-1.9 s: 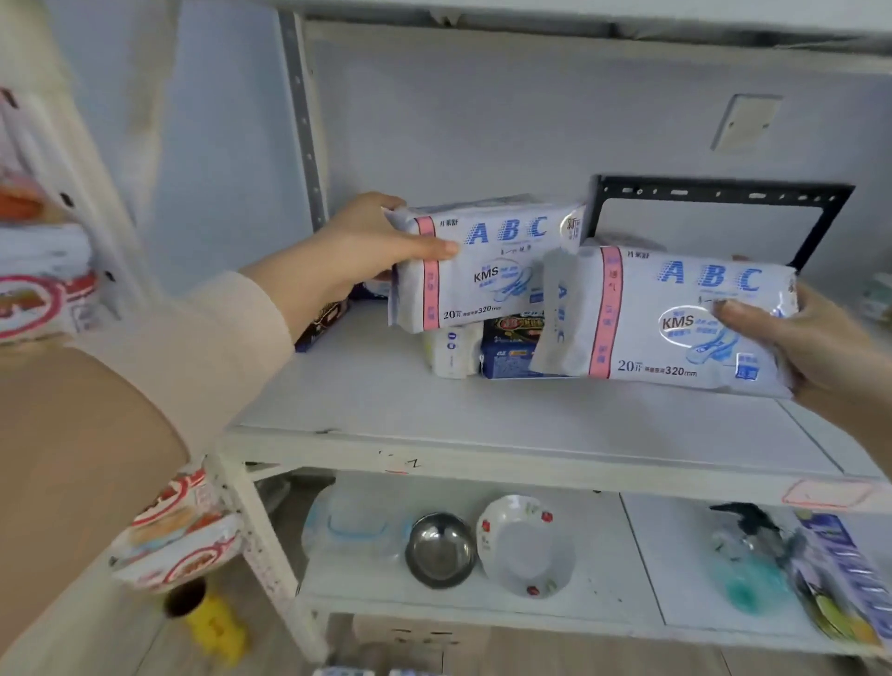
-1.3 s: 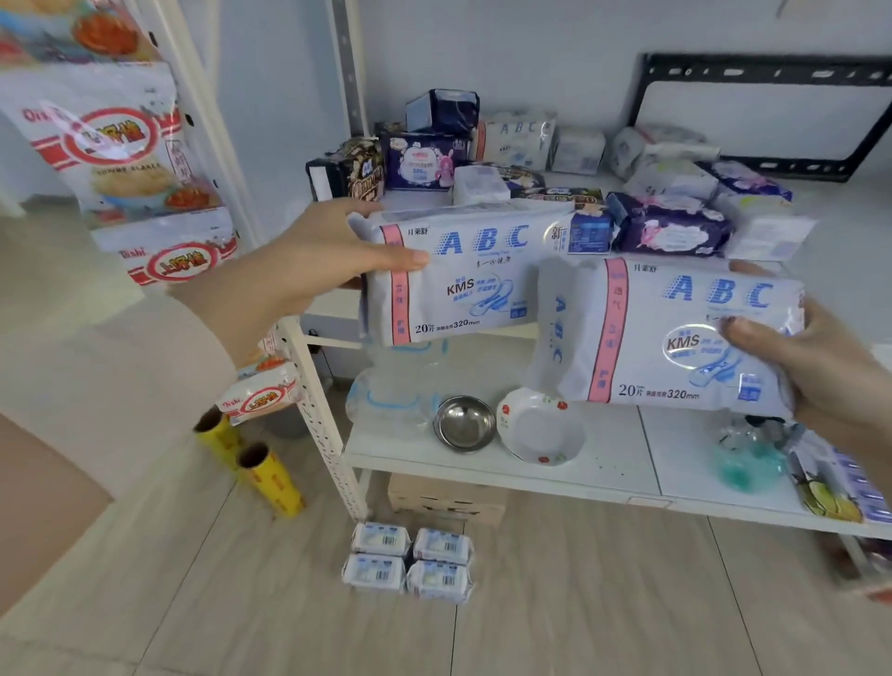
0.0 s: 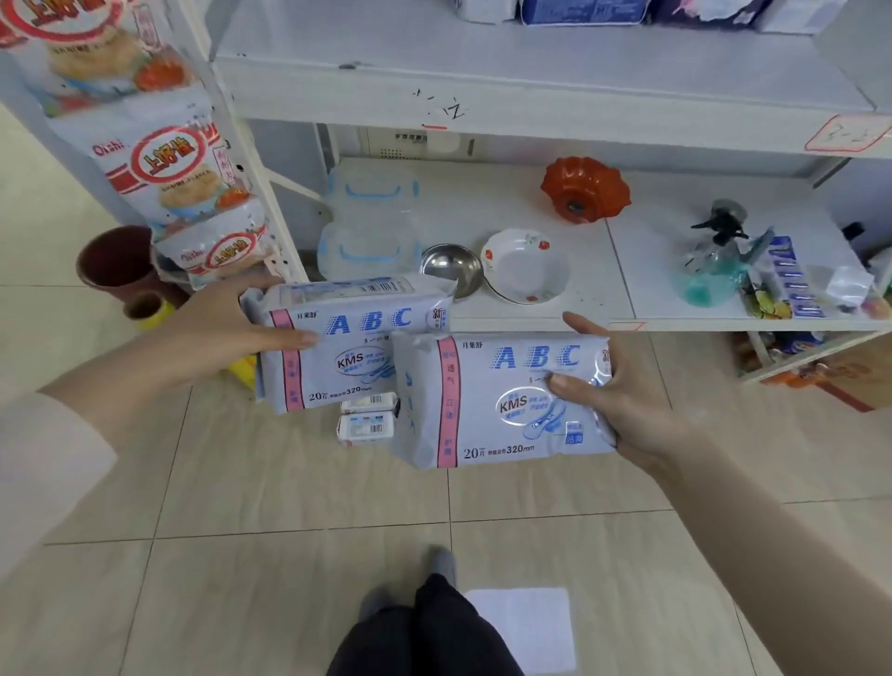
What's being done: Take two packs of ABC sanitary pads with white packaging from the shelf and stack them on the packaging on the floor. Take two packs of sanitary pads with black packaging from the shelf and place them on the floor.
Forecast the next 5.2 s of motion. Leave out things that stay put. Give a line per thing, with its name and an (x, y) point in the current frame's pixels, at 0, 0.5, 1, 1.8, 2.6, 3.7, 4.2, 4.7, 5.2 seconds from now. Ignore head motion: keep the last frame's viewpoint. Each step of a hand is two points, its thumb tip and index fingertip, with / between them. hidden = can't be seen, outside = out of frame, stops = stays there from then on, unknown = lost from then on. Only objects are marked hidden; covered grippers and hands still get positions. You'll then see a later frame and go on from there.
large white ABC pad pack: (351, 342) (373, 421) (372, 450) (366, 469) (365, 462) (370, 459) (372, 443) stops
large white ABC pad pack: (506, 397) (486, 453) (457, 457) (439, 469) (432, 452) stops
left hand: (331, 347)/(320, 298) (353, 449)/(340, 404) (354, 469)/(350, 438) (354, 484)/(347, 458) (356, 471)/(350, 446) (354, 470)/(343, 444) (356, 463)/(340, 433) (410, 422)/(402, 385) (493, 293)/(491, 254)
right hand: (547, 390)/(557, 322) (507, 453)/(523, 420) (466, 458)/(476, 432) (447, 486)/(456, 460) (445, 468)/(450, 443) (439, 466)/(454, 439) (434, 455)/(451, 434) (471, 426)/(488, 406) (545, 319)/(561, 293)

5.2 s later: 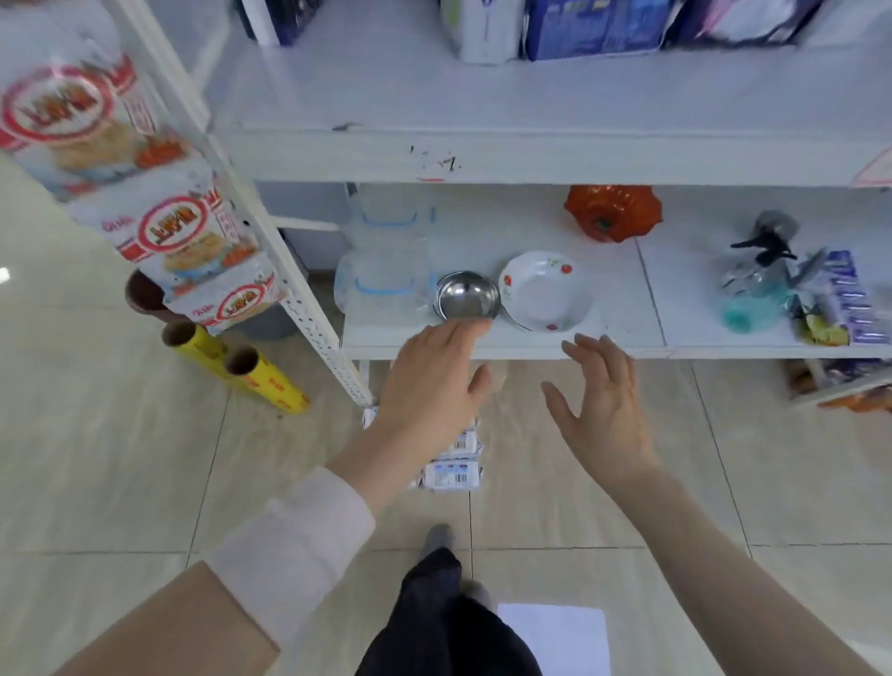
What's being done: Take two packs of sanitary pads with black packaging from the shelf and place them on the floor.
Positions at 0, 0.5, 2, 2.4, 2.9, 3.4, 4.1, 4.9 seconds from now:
black sanitary pad pack: (279, 18) (279, 18) (279, 18) (279, 18) (279, 18) (277, 0) (300, 15) (380, 90)
black sanitary pad pack: (596, 28) (596, 28) (596, 28) (596, 28) (596, 28) (579, 30) outside (735, 64)
left hand: (487, 358)/(487, 314) (535, 104)/(540, 35) outside outside outside outside outside outside
right hand: (546, 380)/(566, 348) (666, 152)/(702, 109) (703, 15)/outside outside outside outside/(636, 5) outside outside/(758, 64)

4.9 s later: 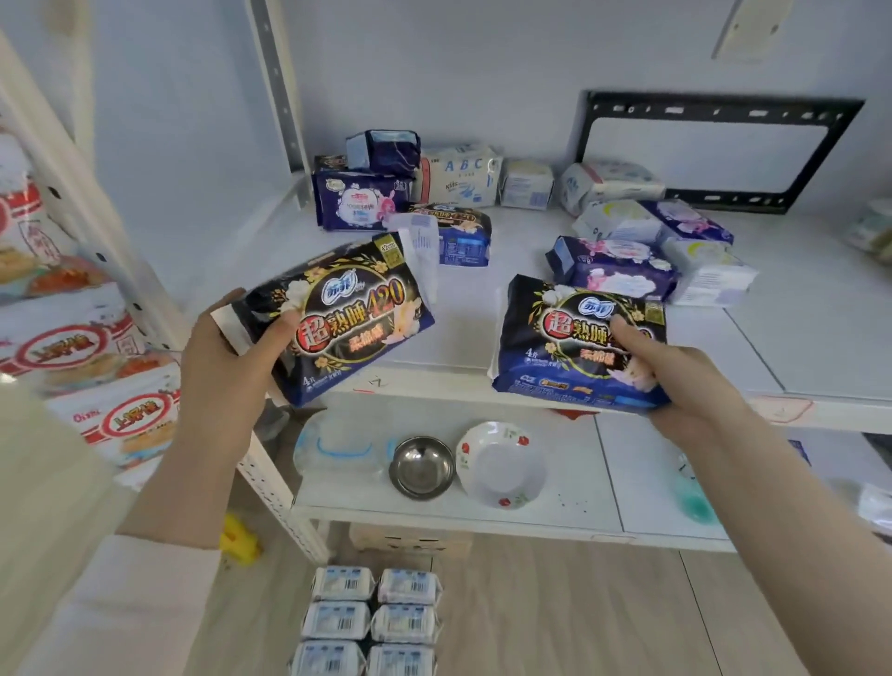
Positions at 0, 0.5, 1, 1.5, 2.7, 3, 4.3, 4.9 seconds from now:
black sanitary pad pack: (334, 318) (488, 553) outside (526, 656) (483, 601) (476, 598) (469, 605) (467, 606)
black sanitary pad pack: (581, 344) (705, 561) outside outside (500, 642) (490, 635) (471, 625) (471, 625)
left hand: (293, 304)/(264, 292) (413, 505)/(407, 481) (466, 621)/(449, 588) (493, 649)/(474, 625) (472, 597)/(470, 573) (461, 595)/(468, 569) (452, 596)/(462, 573) (453, 590)/(458, 565)
right hand: (603, 321)/(598, 346) (750, 568)/(697, 505) outside outside (513, 656)/(517, 632) (499, 652)/(507, 626) (482, 640)/(490, 614) (481, 640)/(489, 613)

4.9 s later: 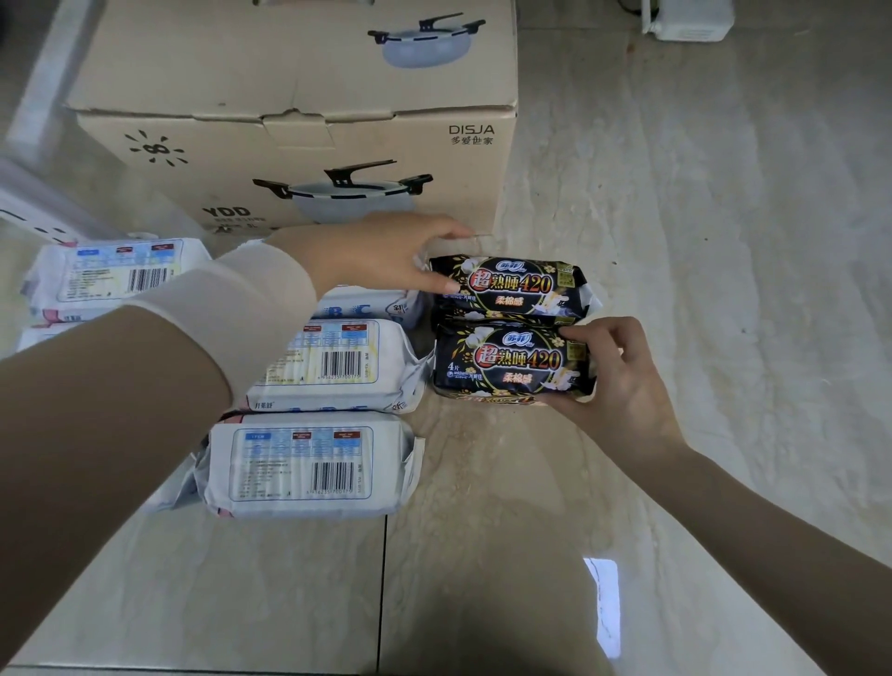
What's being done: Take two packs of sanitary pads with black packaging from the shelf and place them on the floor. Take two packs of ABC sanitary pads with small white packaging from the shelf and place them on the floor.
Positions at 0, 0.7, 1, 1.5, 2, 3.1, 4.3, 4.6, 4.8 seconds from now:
left hand: (456, 282)/(468, 228) (472, 278)/(472, 239) (473, 286)/(476, 251) (466, 289)/(472, 270) (482, 267)/(474, 217) unknown
right hand: (539, 396)/(565, 330) (539, 394)/(563, 330) (542, 395)/(561, 336) (532, 398)/(554, 340) (571, 381)/(627, 315) unknown

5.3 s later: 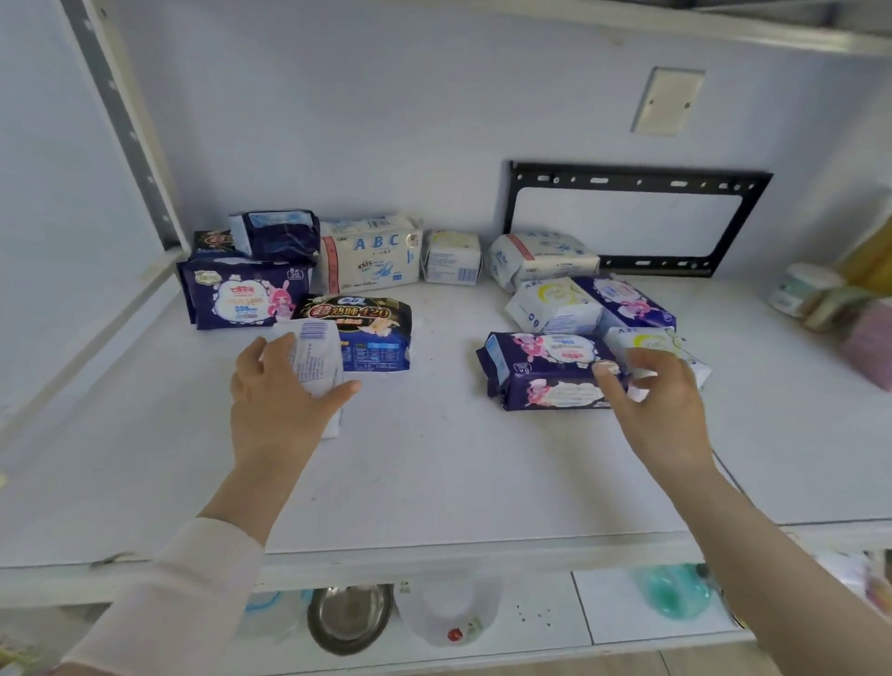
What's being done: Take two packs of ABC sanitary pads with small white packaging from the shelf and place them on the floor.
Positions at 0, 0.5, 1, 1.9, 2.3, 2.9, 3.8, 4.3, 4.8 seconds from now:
small white ABC pad pack: (314, 369) (352, 367) (468, 388) (494, 412) (498, 413) (493, 424) (478, 432) (471, 442) (529, 534)
small white ABC pad pack: (658, 357) (658, 357) (657, 366) (673, 373) (671, 375) (731, 398) (586, 490) (605, 489) (728, 555)
left hand: (355, 379)/(282, 332) (375, 374)/(301, 326) (479, 382)/(416, 338) (514, 430)/(462, 366) (520, 438)/(461, 365) (475, 366)/(427, 339) (442, 407)/(435, 387) (465, 465)/(459, 396) (542, 521)/(478, 451)
right hand: (595, 365)/(627, 350) (669, 331)/(710, 343) (661, 363)/(664, 373) (670, 360)/(683, 369) (662, 371)/(675, 376) (721, 390)/(720, 390) (569, 488)/(573, 464) (599, 495)/(596, 477) (753, 577)/(701, 525)

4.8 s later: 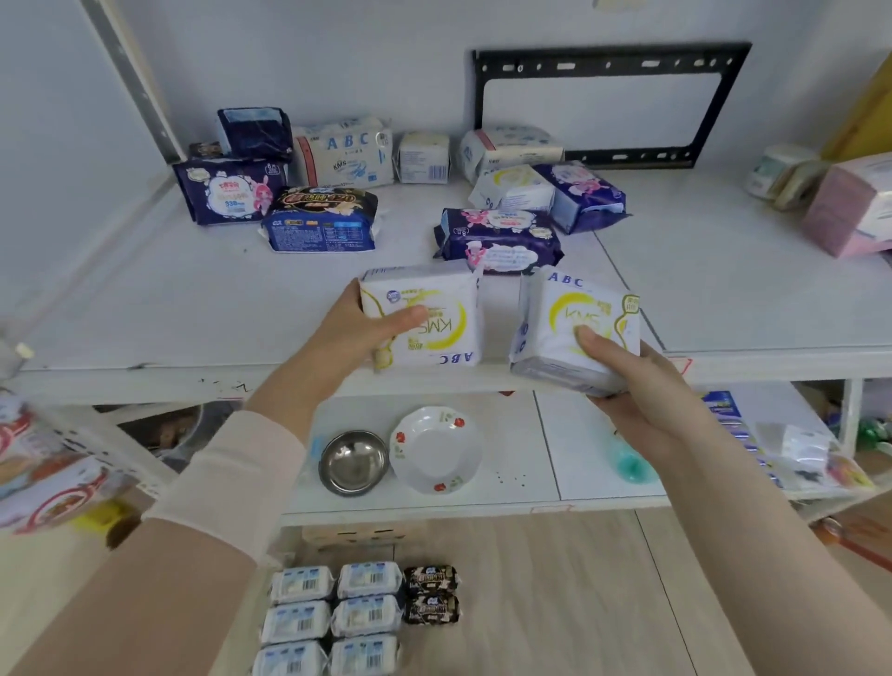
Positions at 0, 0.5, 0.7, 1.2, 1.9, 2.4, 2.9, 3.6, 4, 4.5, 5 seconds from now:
small white ABC pad pack: (422, 318) (540, 428) (547, 483) outside (556, 650) (541, 659) (509, 655) (492, 629) (492, 637) (490, 620) (489, 620)
small white ABC pad pack: (577, 330) (688, 435) (705, 477) (629, 666) (630, 589) (609, 600) (539, 597) (498, 577) (497, 580) (492, 580) (487, 581)
left hand: (436, 312)/(407, 285) (538, 418)/(492, 390) (534, 484)/(501, 440) outside/(451, 613) (568, 647)/(521, 601) (542, 662)/(521, 643) (506, 655)/(502, 645) (495, 640)/(476, 620) (493, 659)/(472, 625) (487, 641)/(471, 611) (487, 631)/(469, 627)
right hand: (580, 332)/(570, 320) (732, 477)/(661, 400) (727, 527)/(676, 436) outside/(613, 608) (652, 600)/(615, 561) (619, 607)/(616, 575) (540, 604)/(552, 575) (502, 587)/(508, 561) (502, 591)/(506, 568) (501, 585)/(497, 565) (500, 586)/(493, 569)

